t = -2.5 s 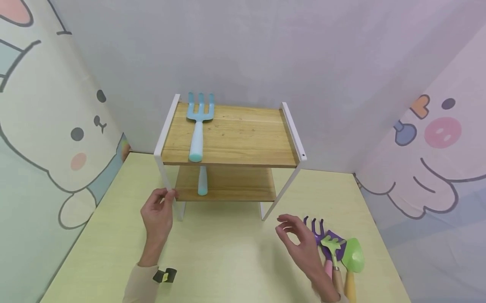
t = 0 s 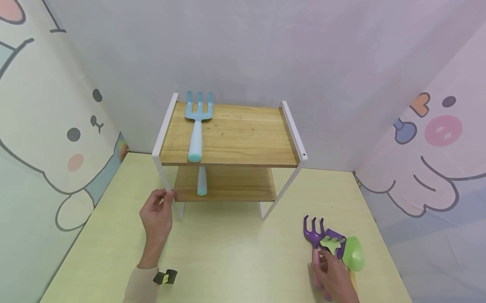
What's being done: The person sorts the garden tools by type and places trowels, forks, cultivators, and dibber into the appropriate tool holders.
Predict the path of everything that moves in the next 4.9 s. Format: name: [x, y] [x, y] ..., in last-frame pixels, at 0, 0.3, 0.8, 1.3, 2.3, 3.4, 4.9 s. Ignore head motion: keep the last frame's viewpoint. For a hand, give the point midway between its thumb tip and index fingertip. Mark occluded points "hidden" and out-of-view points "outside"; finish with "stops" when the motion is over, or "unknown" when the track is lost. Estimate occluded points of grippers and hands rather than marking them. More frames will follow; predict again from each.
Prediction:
purple garden fork with pink handle: [316, 246] [314, 246] [313, 245] [314, 242] [311, 236] [303, 228] [274, 189]
right hand: [318, 263] [317, 264] [314, 260] [315, 257] [311, 254] [306, 250] [281, 213]

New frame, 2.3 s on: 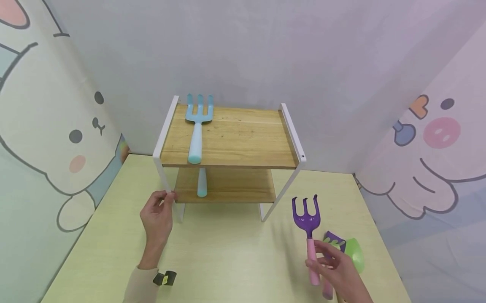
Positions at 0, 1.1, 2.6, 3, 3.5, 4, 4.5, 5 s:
purple garden fork with pink handle: [310, 237] [302, 229] [276, 190] [271, 175] [263, 156] [258, 146] [250, 137] [247, 131]
right hand: [311, 255] [305, 251] [280, 214] [275, 200] [266, 178] [259, 163] [250, 153] [245, 141]

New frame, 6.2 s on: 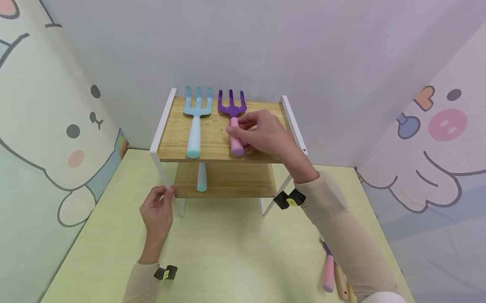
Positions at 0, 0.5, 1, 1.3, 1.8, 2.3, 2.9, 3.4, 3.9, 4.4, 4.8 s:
right hand: [230, 128] [235, 126] [243, 133] [250, 140] [262, 152] [271, 169] [282, 192] [295, 205] [306, 218] [309, 231] [308, 241]

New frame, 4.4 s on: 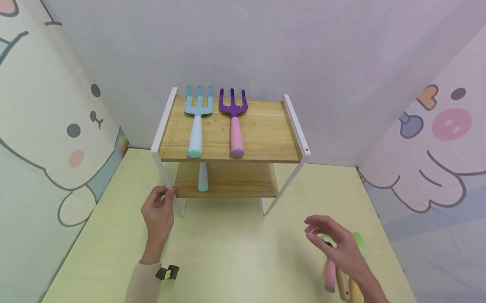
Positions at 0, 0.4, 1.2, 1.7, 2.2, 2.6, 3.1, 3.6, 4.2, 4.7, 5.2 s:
purple shovel with pink handle: [331, 260] [331, 260] [331, 260] [331, 260] [331, 260] [332, 255] [330, 253] [326, 250] [323, 247] [321, 244] [318, 240]
right hand: [311, 232] [310, 242] [316, 262] [327, 266] [333, 273] [333, 273] [336, 271] [336, 269] [334, 263] [329, 264] [325, 262]

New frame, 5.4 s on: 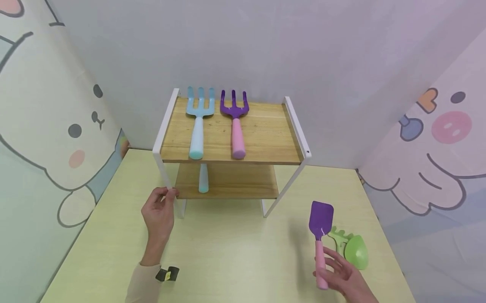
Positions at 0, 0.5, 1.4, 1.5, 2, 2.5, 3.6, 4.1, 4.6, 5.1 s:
purple shovel with pink handle: [319, 241] [313, 241] [295, 236] [292, 235] [280, 227] [270, 216] [251, 191] [245, 180] [239, 174] [234, 170]
right hand: [322, 262] [318, 265] [299, 259] [296, 257] [285, 250] [274, 237] [253, 210] [246, 199] [240, 188] [234, 181]

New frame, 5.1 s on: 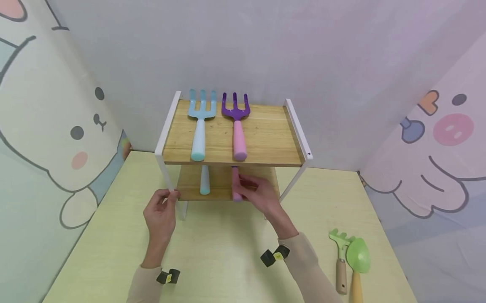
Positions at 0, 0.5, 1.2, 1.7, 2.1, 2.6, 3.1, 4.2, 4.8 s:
right hand: [235, 183] [231, 177] [229, 176] [234, 179] [239, 185] [247, 197] [256, 205] [286, 222] [303, 231]

